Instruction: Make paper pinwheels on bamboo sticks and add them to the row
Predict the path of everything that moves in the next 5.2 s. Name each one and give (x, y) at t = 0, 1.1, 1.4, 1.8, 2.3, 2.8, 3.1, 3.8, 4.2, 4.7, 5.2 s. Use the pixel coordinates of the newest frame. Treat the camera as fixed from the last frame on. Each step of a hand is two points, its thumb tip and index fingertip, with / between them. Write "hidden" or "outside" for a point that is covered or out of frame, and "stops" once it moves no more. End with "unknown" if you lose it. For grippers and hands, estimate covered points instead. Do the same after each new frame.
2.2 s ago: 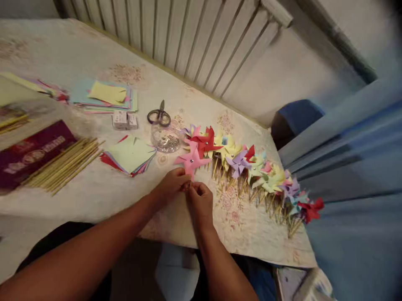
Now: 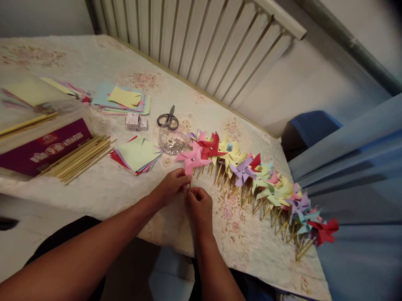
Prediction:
pink paper pinwheel on a bamboo stick: (192, 160) (195, 159) (195, 159) (197, 159) (200, 160) (212, 170) (221, 185) (222, 191) (213, 189) (208, 190) (215, 180)
left hand: (193, 178)/(188, 180) (194, 174)/(189, 180) (195, 175)/(189, 181) (198, 183)/(192, 184) (198, 184)/(192, 186) (195, 188)/(189, 188) (184, 196)/(181, 197) (164, 192)/(161, 190) (162, 193)/(160, 192) stops
right hand: (189, 193)/(186, 194) (190, 191)/(188, 193) (190, 190)/(189, 193) (191, 191)/(190, 194) (192, 190)/(189, 193) (202, 201)/(200, 204) (218, 219)/(215, 221) (220, 223)/(217, 224) (215, 222)/(211, 224) (215, 223)/(210, 226) (213, 212)/(208, 212)

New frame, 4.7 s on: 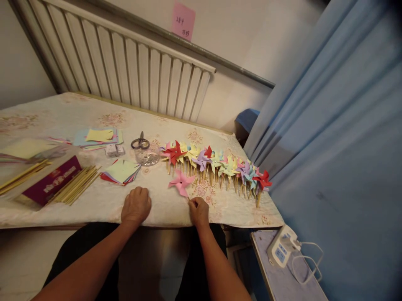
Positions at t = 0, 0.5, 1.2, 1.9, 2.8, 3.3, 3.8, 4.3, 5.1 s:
pink paper pinwheel on a bamboo stick: (182, 182) (185, 173) (189, 160) stops
right hand: (192, 202)/(190, 205) (189, 195)/(186, 197) (186, 180)/(183, 179) (186, 178)/(184, 178) (186, 179)/(184, 178) (185, 179)/(184, 179) (186, 176)/(186, 178) stops

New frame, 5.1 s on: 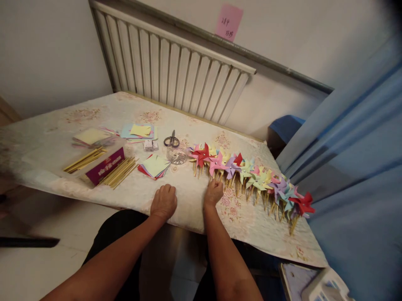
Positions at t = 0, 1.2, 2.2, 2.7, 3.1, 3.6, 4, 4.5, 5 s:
pale green paper square: (155, 165) (155, 165) (155, 165) (155, 165) (155, 165) (155, 160) (156, 162) (163, 162) (174, 158)
left hand: (173, 195)/(173, 194) (173, 195)/(174, 194) (184, 181)/(185, 182) unknown
right hand: (215, 180)/(213, 184) (217, 180)/(214, 185) (194, 183)/(193, 187) (169, 170)/(168, 173) (144, 169)/(148, 168) (147, 172)/(150, 171) (152, 170)/(152, 173) (172, 176)/(172, 177) (176, 163)/(175, 163)

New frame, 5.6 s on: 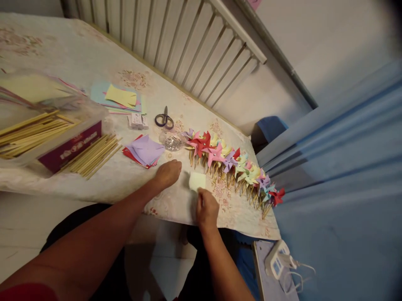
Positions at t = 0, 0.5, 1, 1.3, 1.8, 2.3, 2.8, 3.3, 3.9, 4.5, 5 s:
pink paper pinwheel on a bamboo stick: (215, 154) (215, 154) (215, 154) (215, 154) (215, 154) (212, 152) (216, 153) (210, 147) (205, 145) stops
pale green paper square: (197, 181) (197, 190) (198, 191) (200, 192) (191, 190) stops
left hand: (178, 168)/(178, 172) (179, 166)/(180, 170) (183, 169)/(184, 172) stops
right hand: (201, 196)/(196, 191) (176, 203)/(183, 185) (168, 207)/(180, 183) (168, 206)/(180, 183) (206, 185)/(202, 185) (205, 173)/(203, 175) (207, 172)/(203, 174) (201, 167)/(198, 169) (197, 166)/(194, 168) (196, 166)/(193, 167) (199, 165)/(197, 167)

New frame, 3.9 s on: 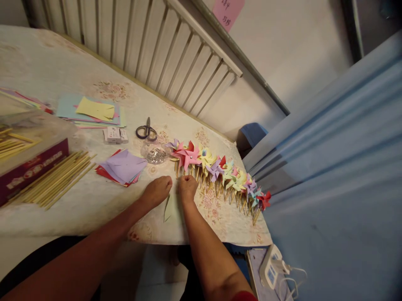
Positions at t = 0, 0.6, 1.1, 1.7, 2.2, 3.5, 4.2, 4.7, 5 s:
pale green paper square: (172, 208) (172, 208) (172, 208) (171, 210) hidden (188, 217) (190, 217) (186, 219) (186, 217)
left hand: (169, 184)/(170, 188) (169, 184)/(170, 188) (169, 184)/(170, 189) (169, 183)/(170, 187) (182, 214)/(188, 201) (165, 208)/(166, 196) (174, 216)/(178, 201) stops
right hand: (184, 178)/(181, 181) (183, 178)/(180, 180) (186, 177)/(184, 180) (173, 212)/(172, 198) (170, 212)/(171, 196) (170, 232)/(180, 210) (171, 233)/(180, 211) (171, 220)/(177, 202) (173, 219)/(179, 200)

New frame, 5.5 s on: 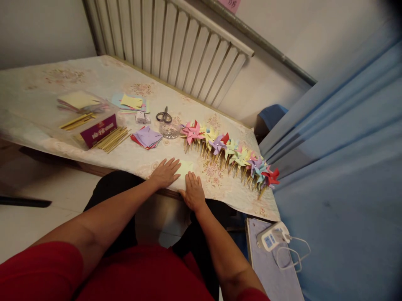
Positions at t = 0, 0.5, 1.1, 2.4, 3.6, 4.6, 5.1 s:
left hand: (179, 174)/(182, 165) (177, 174)/(180, 165) (177, 174)/(180, 165) (173, 163)/(176, 158) (182, 174)/(186, 166) stops
right hand: (180, 189)/(186, 175) (173, 182)/(179, 168) (177, 177)/(185, 165) (178, 186)/(186, 173) (179, 191)/(186, 179) (177, 175)/(184, 166) (177, 175)/(184, 166)

